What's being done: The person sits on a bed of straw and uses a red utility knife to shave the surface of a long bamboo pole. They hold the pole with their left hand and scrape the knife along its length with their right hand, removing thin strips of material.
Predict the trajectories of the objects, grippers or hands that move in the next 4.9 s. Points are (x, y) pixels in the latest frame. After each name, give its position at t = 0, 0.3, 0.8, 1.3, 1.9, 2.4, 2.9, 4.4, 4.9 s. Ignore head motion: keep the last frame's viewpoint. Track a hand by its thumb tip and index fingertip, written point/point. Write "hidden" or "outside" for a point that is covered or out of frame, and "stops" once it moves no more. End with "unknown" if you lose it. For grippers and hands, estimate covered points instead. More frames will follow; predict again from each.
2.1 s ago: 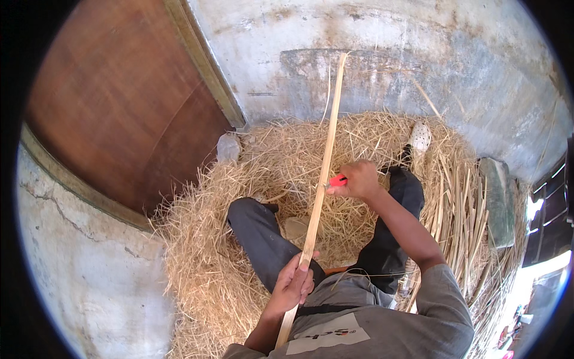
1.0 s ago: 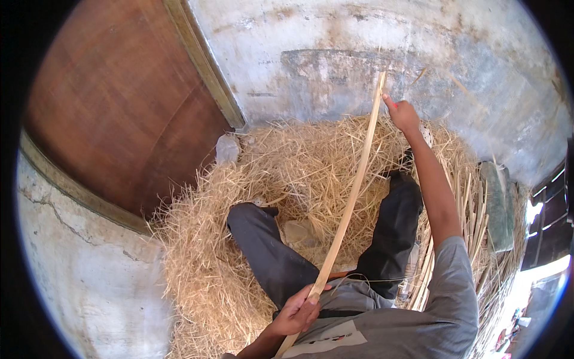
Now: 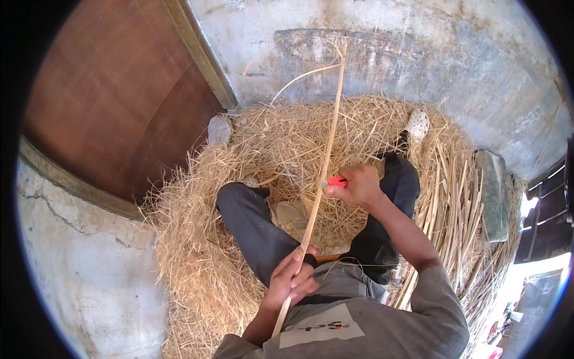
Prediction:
long bamboo strip: (320, 190) (327, 194) (351, 205) (324, 197) (315, 191) (315, 196) (311, 187) (313, 188) (315, 190)
red utility knife: (337, 181) (351, 153) (395, 104) (351, 159) (336, 194) (325, 207) (332, 158) (334, 174) (336, 160)
left hand: (294, 254)/(313, 252) (299, 265)/(318, 264) (304, 293)/(323, 293) (308, 260)/(313, 255) (305, 234)/(315, 239) (307, 241)/(314, 246) (302, 240)/(309, 245) (304, 244)/(310, 249) (308, 251)/(311, 254)
right hand: (317, 200)/(341, 192) (337, 161)/(356, 158) (386, 98)/(401, 113) (338, 157)/(344, 172) (322, 199)/(341, 198) (316, 212)/(342, 200) (321, 168)/(344, 156) (321, 188)/(345, 181) (324, 170)/(347, 161)

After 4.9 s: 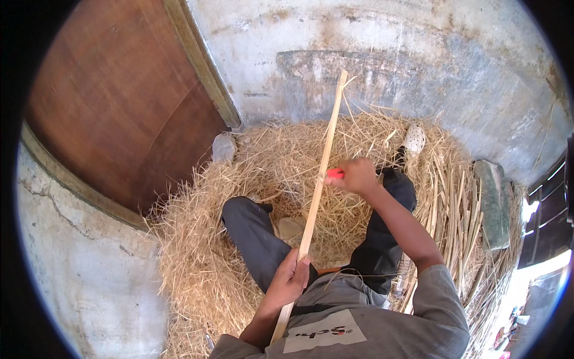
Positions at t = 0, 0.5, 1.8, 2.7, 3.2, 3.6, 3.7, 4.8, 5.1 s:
long bamboo strip: (316, 201) (324, 207) (318, 207) (323, 209) (330, 203) (316, 202) (311, 202) (319, 217) (312, 201)
red utility knife: (335, 174) (357, 125) (341, 163) (357, 130) (352, 171) (327, 206) (321, 203) hidden hidden
left hand: (309, 259)/(312, 262) (312, 271)/(313, 276) (310, 263)/(312, 247) (313, 271)/(314, 255) (318, 263)/(314, 242) (310, 262)/(306, 242) (305, 260)/(301, 242) (307, 280)/(307, 262) (301, 257)/(306, 242)
right hand: (324, 184)/(346, 175) (346, 128)/(361, 134) (326, 173)/(345, 168) (357, 128)/(367, 146) (333, 188)/(353, 188) (315, 222)/(340, 206) (312, 216)/(336, 200) (354, 118)/(368, 137) (348, 163)/(358, 181)

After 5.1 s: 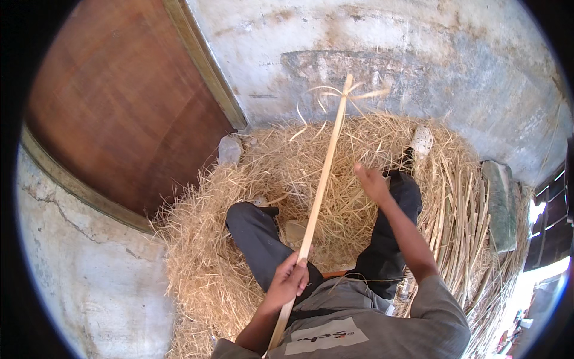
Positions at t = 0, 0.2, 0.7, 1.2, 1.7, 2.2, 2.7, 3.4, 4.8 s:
long bamboo strip: (317, 206) (320, 209) (323, 206) (313, 209) (319, 215) (330, 218) (318, 213) (317, 221) (323, 221)
red utility knife: hidden (341, 219) (332, 213) (331, 185) (349, 145) (370, 121) (333, 206) (328, 224) hidden
left hand: (305, 263)/(311, 248) (311, 254)/(316, 240) (310, 258)/(318, 243) (304, 259)/(312, 244) (306, 270)/(316, 256) (309, 282)/(320, 268) (305, 267)/(313, 252) (308, 275)/(306, 254) (304, 284)/(310, 269)
right hand: (354, 166)/(364, 184) (332, 220)/(350, 219) (321, 224)/(344, 214) (318, 197)/(341, 185) (339, 147)/(354, 146) (364, 120)/(377, 137) (318, 217)/(341, 211) (318, 228)/(337, 218) (356, 119)/(369, 138)

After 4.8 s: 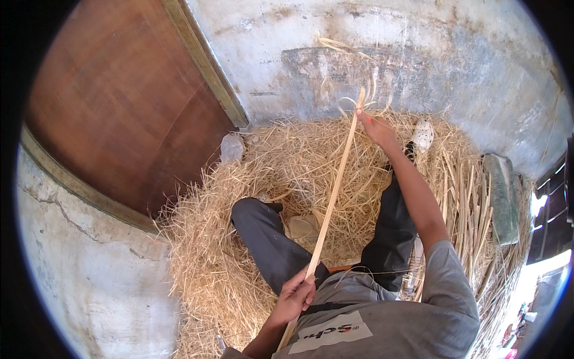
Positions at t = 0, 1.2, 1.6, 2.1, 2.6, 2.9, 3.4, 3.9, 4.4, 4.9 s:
long bamboo strip: (328, 214) (317, 166) (326, 181) (326, 182) (336, 184) (352, 185) (319, 177) (334, 184) (325, 179) (322, 183)
red utility knife: hidden (352, 164) (341, 172) (338, 176) (357, 133) (381, 118) (350, 154) (350, 144) (337, 178) (337, 177)
left hand: (312, 277)/(317, 262) (313, 193)/(322, 196) (322, 202)/(327, 209) (324, 206)/(328, 216) (327, 228)/(331, 237) (337, 238)/(339, 247) (318, 208)/(323, 214) (328, 212)/(332, 219) (323, 205)/(327, 213) (317, 207)/(323, 212)
right hand: (357, 114)/(370, 132) (342, 170)/(353, 166) (327, 183)/(344, 177) (329, 181)/(345, 171) (349, 136)/(360, 137) (372, 112)/(379, 125) (340, 153)/(351, 158) (337, 156)/(348, 157) (328, 191)/(342, 178) (327, 188)/(341, 178)

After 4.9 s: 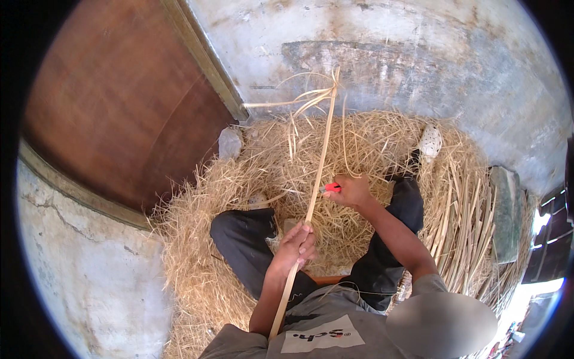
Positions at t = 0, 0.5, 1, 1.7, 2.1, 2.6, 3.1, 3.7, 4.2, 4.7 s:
long bamboo strip: (313, 199) (320, 203) (335, 205) (306, 195) (311, 198) (320, 207) (339, 207) (307, 196) (314, 203) (319, 205)
red utility knife: (333, 188) (341, 175) (370, 128) (340, 176) (327, 190) (348, 155) (382, 118) (327, 191) (327, 195) (341, 166)
left hand: (306, 225)/(312, 231) (313, 232)/(317, 239) (321, 257)/(324, 265) (306, 219)/(309, 225) (312, 223)/(315, 229) (316, 240)/(316, 247) (323, 257)/(323, 264) (307, 217)/(310, 224) (310, 223)/(315, 232) (315, 238)/(316, 246)
right hand: (321, 199)/(338, 189) (329, 181)/(347, 177) (360, 124)/(372, 134) (329, 174)/(344, 175) (316, 201)/(335, 187) (337, 157)/(353, 160) (370, 112)/(379, 125) (318, 199)/(333, 191) (317, 201)/(334, 190) (332, 160)/(348, 161)

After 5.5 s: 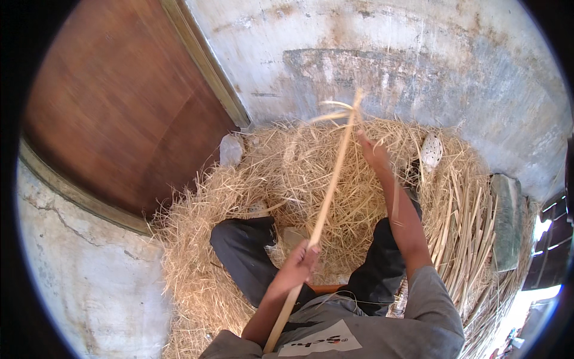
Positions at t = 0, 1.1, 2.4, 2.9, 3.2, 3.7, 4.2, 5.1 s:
long bamboo strip: (322, 215) (313, 211) (306, 209) (312, 209) (311, 212) (323, 215) (330, 217) (307, 206)
red utility knife: hidden (334, 174) (326, 198) (333, 174) (331, 182) (352, 156) (369, 133) (323, 205)
left hand: (317, 246)/(319, 253) (311, 244)/(310, 249) (307, 230)/(309, 237) (310, 239)/(308, 246) (310, 243)/(310, 249) (317, 255)/(313, 261) (319, 268)/(315, 272) (299, 232)/(305, 241)
right hand: (356, 136)/(365, 150) (322, 177)/(339, 173) (315, 207)/(333, 198) (322, 178)/(338, 176) (321, 188)/(339, 182) (341, 159)/(357, 159) (365, 130)/(370, 134) (313, 209)/(328, 200)

